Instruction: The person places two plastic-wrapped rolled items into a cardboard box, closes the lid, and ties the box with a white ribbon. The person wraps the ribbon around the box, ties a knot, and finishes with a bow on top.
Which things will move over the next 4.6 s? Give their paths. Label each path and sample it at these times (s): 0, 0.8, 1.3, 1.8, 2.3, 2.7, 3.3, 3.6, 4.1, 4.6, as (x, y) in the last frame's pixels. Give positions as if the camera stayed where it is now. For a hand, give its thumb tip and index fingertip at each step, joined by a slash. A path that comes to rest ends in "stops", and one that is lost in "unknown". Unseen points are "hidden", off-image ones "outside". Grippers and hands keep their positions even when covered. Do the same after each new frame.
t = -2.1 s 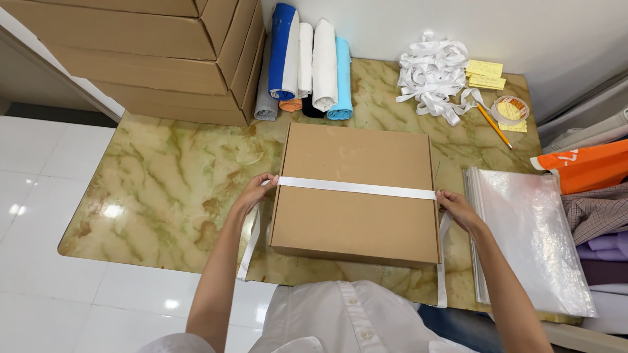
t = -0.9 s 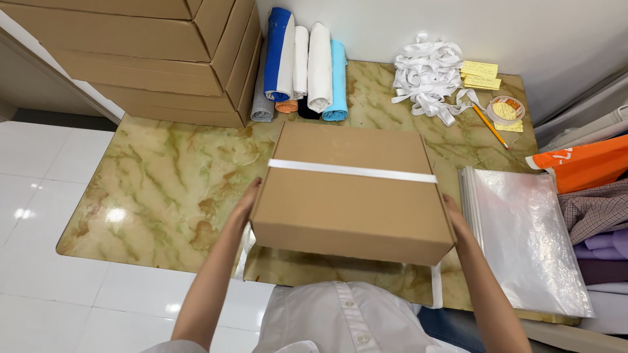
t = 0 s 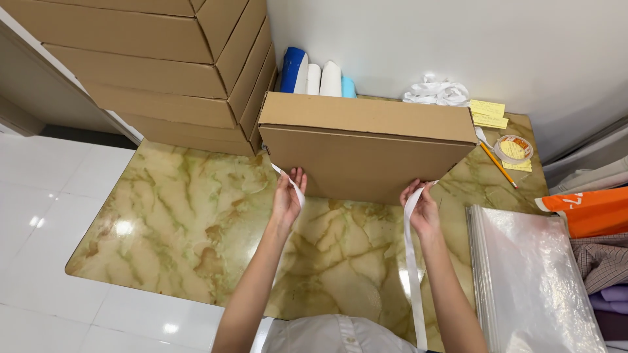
long white ribbon: (409, 208) (384, 188) (363, 176) (362, 178) (360, 179) (360, 177) (361, 175) (361, 175) (360, 169) (359, 170)
left hand: (283, 172)/(287, 174) (334, 172)/(338, 170) (353, 169)/(358, 170) (360, 173)/(366, 175) (361, 178)/(365, 178) (361, 173)/(364, 173) (362, 171)/(366, 170) (363, 170)/(367, 170) (366, 160)/(366, 165) (365, 164)/(362, 171)
right hand: (431, 181)/(427, 180) (392, 175)/(390, 174) (376, 166)/(371, 166) (368, 166)/(366, 173) (370, 171)/(364, 172) (380, 170)/(377, 172) (381, 167)/(379, 173) (380, 168)/(378, 173) (353, 175)/(355, 181) (390, 205)/(401, 198)

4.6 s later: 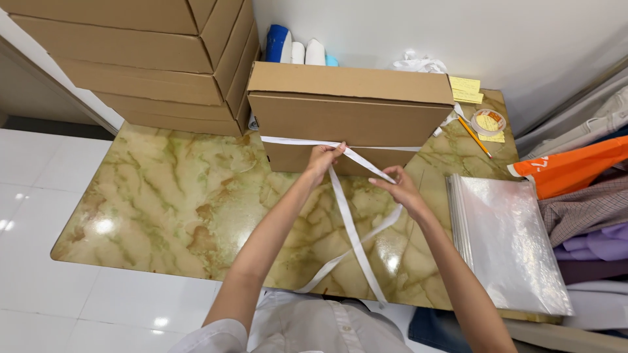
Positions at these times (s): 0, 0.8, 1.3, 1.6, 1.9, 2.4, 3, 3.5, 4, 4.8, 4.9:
long white ribbon: (341, 149) (345, 145) (339, 138) (336, 137) (335, 138) (333, 139) (339, 135) (339, 142) (341, 141) (332, 142) (332, 142)
left hand: (348, 143)/(345, 150) (350, 138)/(343, 147) (344, 130)/(336, 138) (340, 130)/(333, 139) (339, 130)/(331, 140) (339, 132)/(333, 141) (342, 136)/(339, 141) (330, 147)/(329, 150) (218, 148)/(209, 141) (325, 139)/(331, 150) (322, 140)/(327, 156)
right hand: (371, 181)/(382, 174) (375, 230)/(371, 231) (388, 275)/(387, 269) (384, 249)/(387, 242) (382, 234)/(384, 229) (389, 189)/(387, 181) (341, 137)/(345, 145) (344, 137)/(347, 146) (340, 136)/(343, 146) stops

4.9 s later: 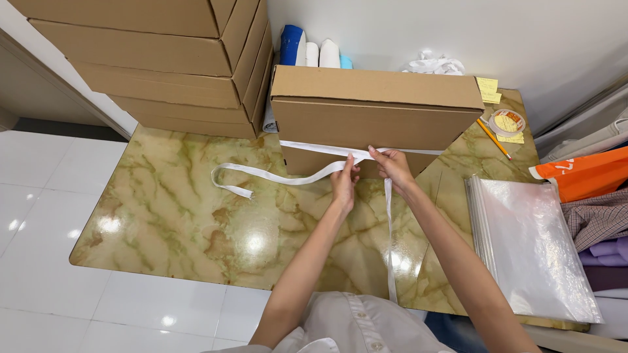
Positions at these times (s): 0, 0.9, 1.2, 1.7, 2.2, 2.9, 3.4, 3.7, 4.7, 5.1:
left hand: (350, 152)/(354, 169) (359, 144)/(365, 135) (361, 137)/(365, 129) (367, 141)/(380, 134) (363, 135)/(377, 123) (360, 136)/(369, 116) (369, 126)/(371, 120) (377, 119)/(384, 102) (374, 84)/(373, 81) (379, 80)/(374, 77)
right hand: (368, 149)/(371, 160) (367, 153)/(363, 163) (367, 153)/(361, 162) (364, 155)/(357, 161) stops

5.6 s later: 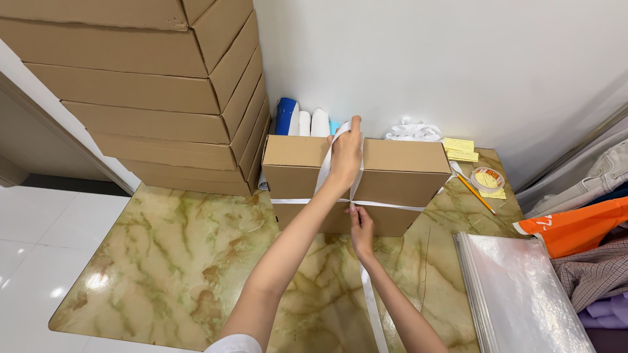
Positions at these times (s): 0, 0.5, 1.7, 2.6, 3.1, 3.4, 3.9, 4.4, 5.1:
brown cardboard box: (353, 182) (353, 182) (330, 178) (310, 220) (304, 289) (302, 298) (335, 265) (335, 255) (336, 281)
long white ribbon: (351, 201) (352, 200) (332, 199) (292, 242) (306, 276) (281, 226) (327, 233) (339, 245) (342, 256)
left hand: (354, 141)/(359, 121) (381, 152)/(371, 135) (322, 175)/(303, 128) (258, 242)/(255, 171) (278, 290)/(285, 208) (292, 302)/(307, 239) (341, 312)/(360, 290) (348, 315)/(356, 297) (343, 300)/(339, 282)
right hand: (352, 207)/(345, 212) (354, 204)/(347, 209) (394, 246)/(400, 247) (361, 225)/(355, 225) (349, 205)/(351, 207) (340, 204)/(345, 207) (334, 204)/(338, 203) (338, 214)/(338, 215) (344, 268)/(342, 266)

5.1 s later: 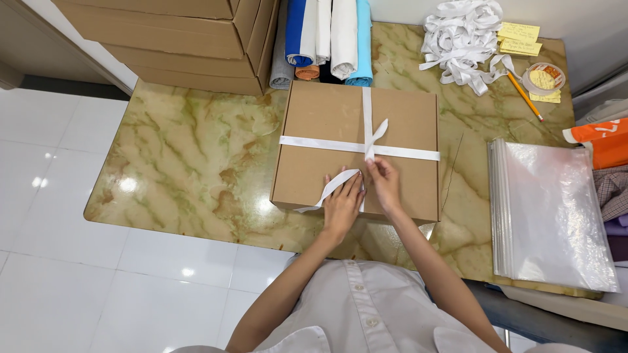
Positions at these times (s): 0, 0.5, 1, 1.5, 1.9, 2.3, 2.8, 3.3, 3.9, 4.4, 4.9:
long white ribbon: (367, 149) (365, 152) (367, 150) (369, 153) (371, 153) (371, 155) (372, 155) (371, 154) (362, 156) (360, 151) (351, 147)
left hand: (365, 191)/(362, 174) (361, 196)/(359, 176) (321, 198)/(309, 191) (320, 192)/(317, 195) (322, 165)/(311, 178) (303, 181)/(296, 189) (289, 139)/(288, 142) (353, 190)/(349, 186) (359, 143)/(355, 151) (350, 116)/(369, 133) (356, 126)/(361, 131)
right hand: (368, 161)/(366, 160) (364, 170)/(358, 170) (367, 170)/(361, 169) (368, 170)/(362, 170) (370, 171)/(364, 170) (370, 173)/(363, 173) (370, 173)/(363, 173) (369, 171)/(363, 171) (367, 160)/(363, 161) (367, 155)/(363, 158) (367, 161)/(367, 164)

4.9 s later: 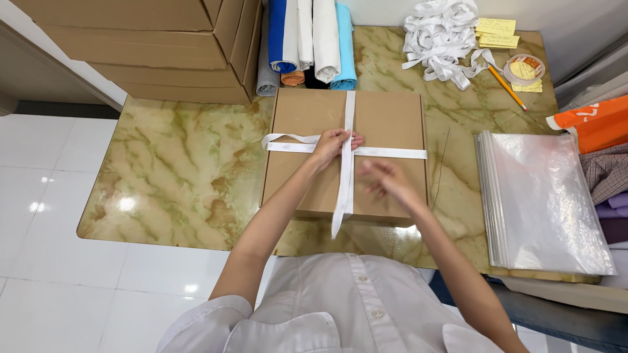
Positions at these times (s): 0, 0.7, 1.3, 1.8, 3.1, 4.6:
long white ribbon: (347, 151) (350, 143) (349, 148) (345, 144) (352, 139) (345, 146)
left hand: (350, 130)/(356, 134) (353, 123)/(359, 125) (353, 128)/(356, 132) (352, 116)/(355, 120) (349, 116)/(354, 117) (348, 136)/(349, 133)
right hand: (364, 163)/(364, 166) (347, 141)/(347, 147) (342, 157)/(346, 167) (365, 134)/(362, 139) (367, 137)/(370, 134) (383, 135)/(379, 128)

